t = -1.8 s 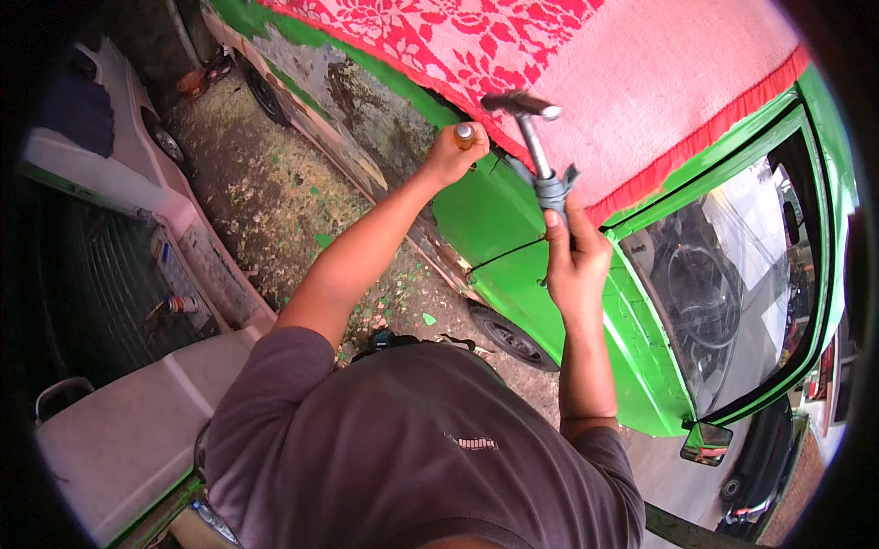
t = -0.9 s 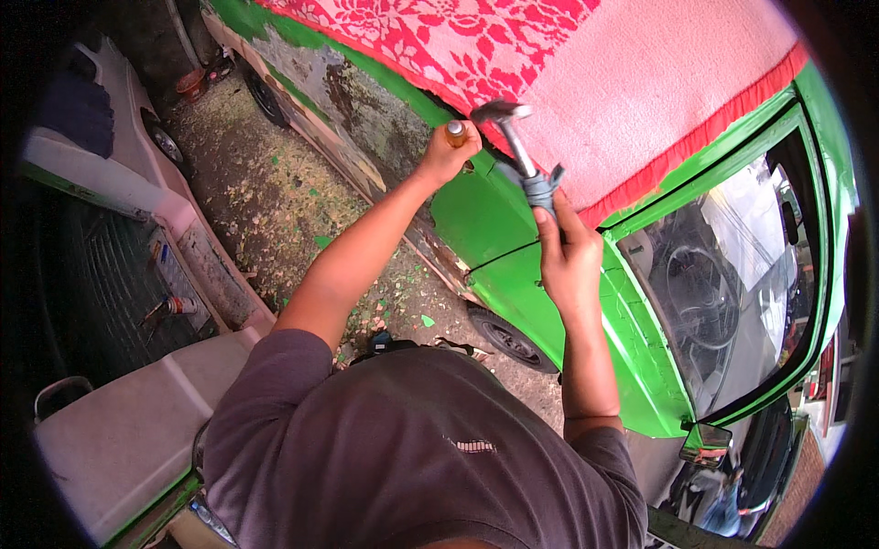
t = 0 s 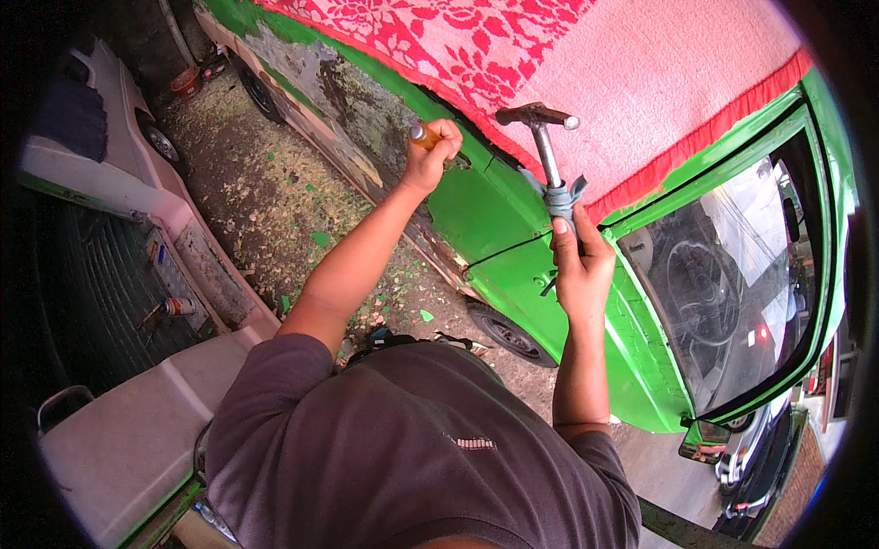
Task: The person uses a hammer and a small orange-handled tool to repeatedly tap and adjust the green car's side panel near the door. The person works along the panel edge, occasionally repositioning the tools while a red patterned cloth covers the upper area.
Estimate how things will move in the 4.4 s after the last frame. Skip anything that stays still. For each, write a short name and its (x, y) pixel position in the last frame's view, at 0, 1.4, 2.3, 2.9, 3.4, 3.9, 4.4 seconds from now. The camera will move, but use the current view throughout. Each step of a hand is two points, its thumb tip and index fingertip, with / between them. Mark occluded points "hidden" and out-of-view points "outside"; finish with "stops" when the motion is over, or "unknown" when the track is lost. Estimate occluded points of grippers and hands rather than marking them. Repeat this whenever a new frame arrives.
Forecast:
hammer with gray-wrapped handle: (556, 187) (578, 205) (576, 260) (583, 269) (567, 271) (531, 287) (526, 286)
orange-handled screwdriver: (431, 141) (444, 147) (455, 215) (447, 228) (433, 218) (439, 224) (437, 225)
left hand: (456, 142)/(445, 148) (470, 148)/(458, 155) (478, 217)/(465, 209) (470, 224)/(460, 219) (461, 220)/(447, 214) (466, 231)/(456, 222) (459, 232)/(446, 224)
right hand: (555, 222)/(568, 201) (573, 239)/(583, 218) (566, 287)/(576, 274) (576, 299)/(584, 283) (562, 302)/(568, 282) (526, 315)/(531, 299) (520, 317)/(530, 300)

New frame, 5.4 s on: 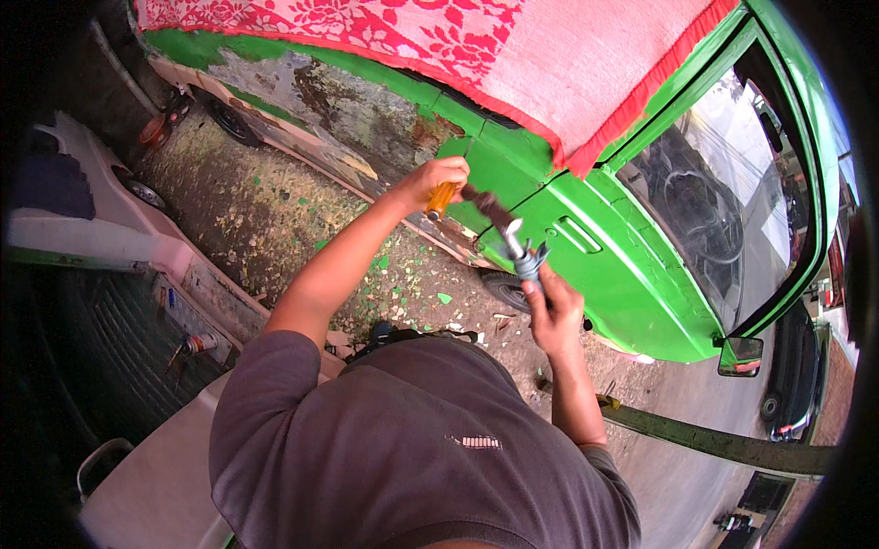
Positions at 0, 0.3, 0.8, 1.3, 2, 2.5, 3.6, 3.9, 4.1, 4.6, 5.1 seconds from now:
hammer with gray-wrapped handle: (521, 257) (512, 247) (509, 274) (497, 265) (528, 262) (521, 257) (517, 256) (516, 258) (519, 256) (498, 256) (499, 252)
right hand: (521, 285)/(534, 254) (520, 278)/(528, 250) (517, 290)/(523, 266) (513, 286)/(516, 258) (531, 283)/(541, 258) (529, 281)/(535, 253) (520, 278)/(530, 253) (520, 281)/(530, 257) (522, 280)/(532, 256) (514, 279)/(518, 252) (510, 285)/(514, 256)

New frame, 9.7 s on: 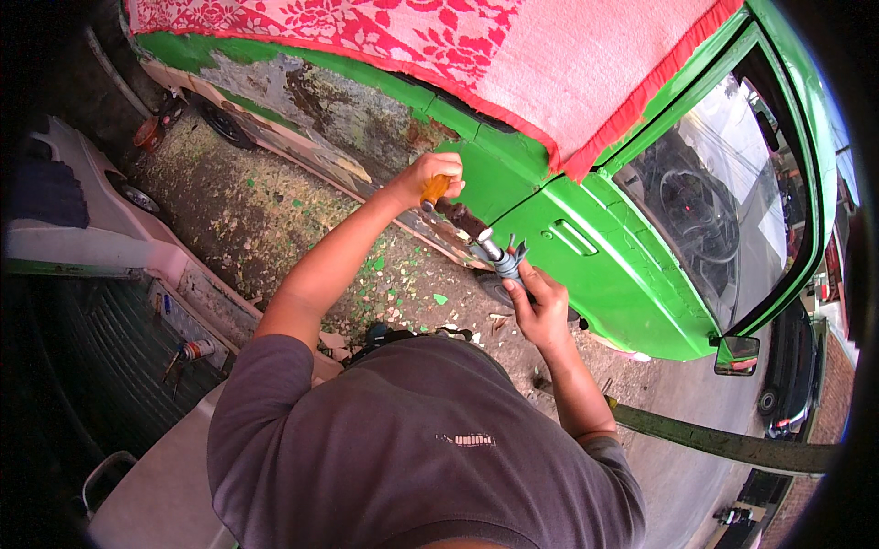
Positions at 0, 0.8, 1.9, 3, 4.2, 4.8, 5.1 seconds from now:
hammer with gray-wrapped handle: (500, 258) (498, 258) (480, 263) (505, 240) (565, 181) (566, 193) (535, 214)
orange-handled screwdriver: (437, 187) (435, 187) (440, 181) (453, 166) (447, 128) (439, 133) (450, 156)
left hand: (462, 189)/(445, 183) (461, 189)/(445, 183) (464, 187)/(449, 181) (475, 168)/(461, 163) (476, 133)/(458, 138) (467, 135)/(451, 143) (478, 156)/(460, 155)
right hand: (504, 283)/(514, 259) (508, 284)/(513, 255) (493, 284)/(495, 255) (514, 262)/(524, 232) (557, 210)/(571, 188) (560, 223)/(570, 206) (533, 246)/(548, 220)

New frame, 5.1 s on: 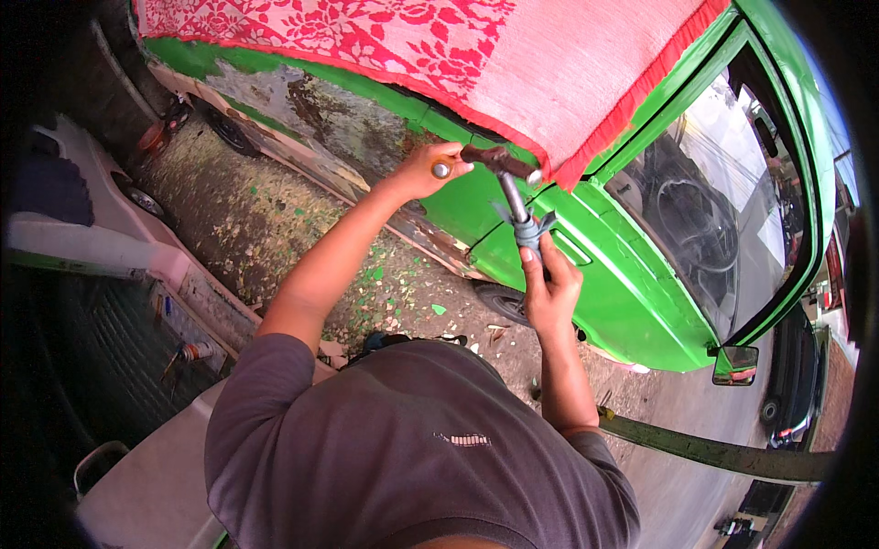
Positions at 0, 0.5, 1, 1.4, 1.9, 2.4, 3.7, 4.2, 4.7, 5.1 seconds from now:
hammer with gray-wrapped handle: (523, 222) (554, 220) (508, 203) (547, 233) (548, 236) (529, 232) (537, 240) (540, 237) (535, 245) (535, 251)
orange-handled screwdriver: (442, 166) (441, 139) (456, 139) (421, 145) (431, 146) (414, 172) (422, 136) (419, 148) (418, 156) (430, 169)
left hand: (470, 166)/(452, 165) (467, 142)/(452, 148) (476, 151)/(456, 149) (446, 147)/(432, 153) (453, 155)/(439, 156) (432, 177)/(435, 173) (444, 143)/(440, 145) (442, 151)/(438, 153) (446, 157)/(442, 159) (455, 172)/(448, 169)
right hand: (521, 255)/(536, 229) (545, 249)/(560, 228) (518, 233)/(528, 212) (545, 259)/(555, 240) (551, 262)/(555, 242) (534, 259)/(539, 241) (525, 267)/(538, 258) (531, 262)/(540, 251) (524, 270)/(535, 261) (523, 276)/(533, 267)

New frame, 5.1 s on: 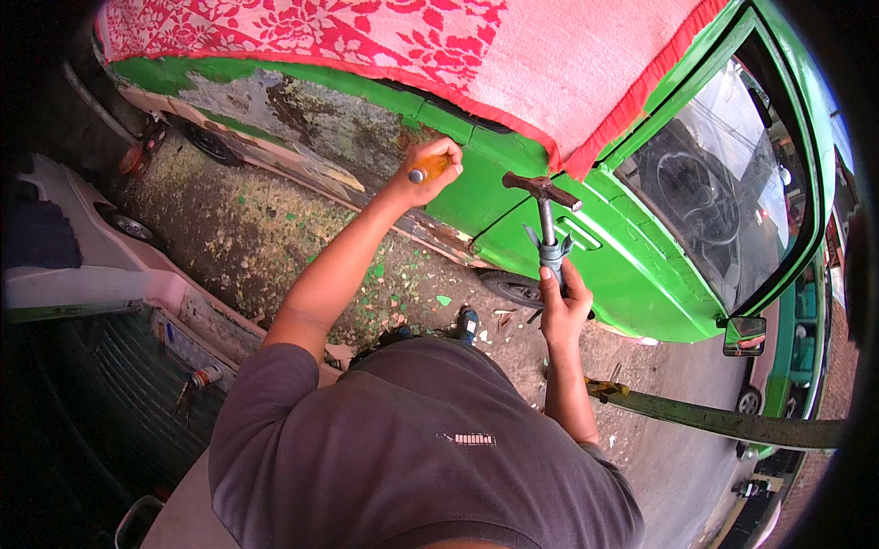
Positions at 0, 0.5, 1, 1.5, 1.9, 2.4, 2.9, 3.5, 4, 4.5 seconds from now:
hammer with gray-wrapped handle: (549, 244) (539, 256) (535, 284) (545, 282) (564, 270) (574, 252) (567, 263) (592, 244) (581, 242) (572, 255)
orange-handled screwdriver: (433, 167) (458, 179) (461, 190) (468, 191) (463, 161) (454, 129) (492, 168) (468, 136) (449, 133) (496, 201)
left hand: (460, 168)/(452, 165) (474, 181)/(469, 172) (479, 184)/(472, 176) (484, 184)/(475, 176) (487, 157)/(477, 154) (474, 139)/(470, 134) (495, 172)/(495, 158) (481, 146)/(479, 138) (468, 142)/(466, 140) (506, 193)/(495, 184)
right hand: (540, 272)/(549, 261) (534, 285)/(548, 269) (527, 307)/(540, 292) (533, 306)/(546, 290) (548, 292)/(556, 284) (561, 275)/(565, 265) (555, 285)/(562, 276) (580, 269)/(581, 253) (572, 265)/(572, 249) (562, 279)/(563, 265)

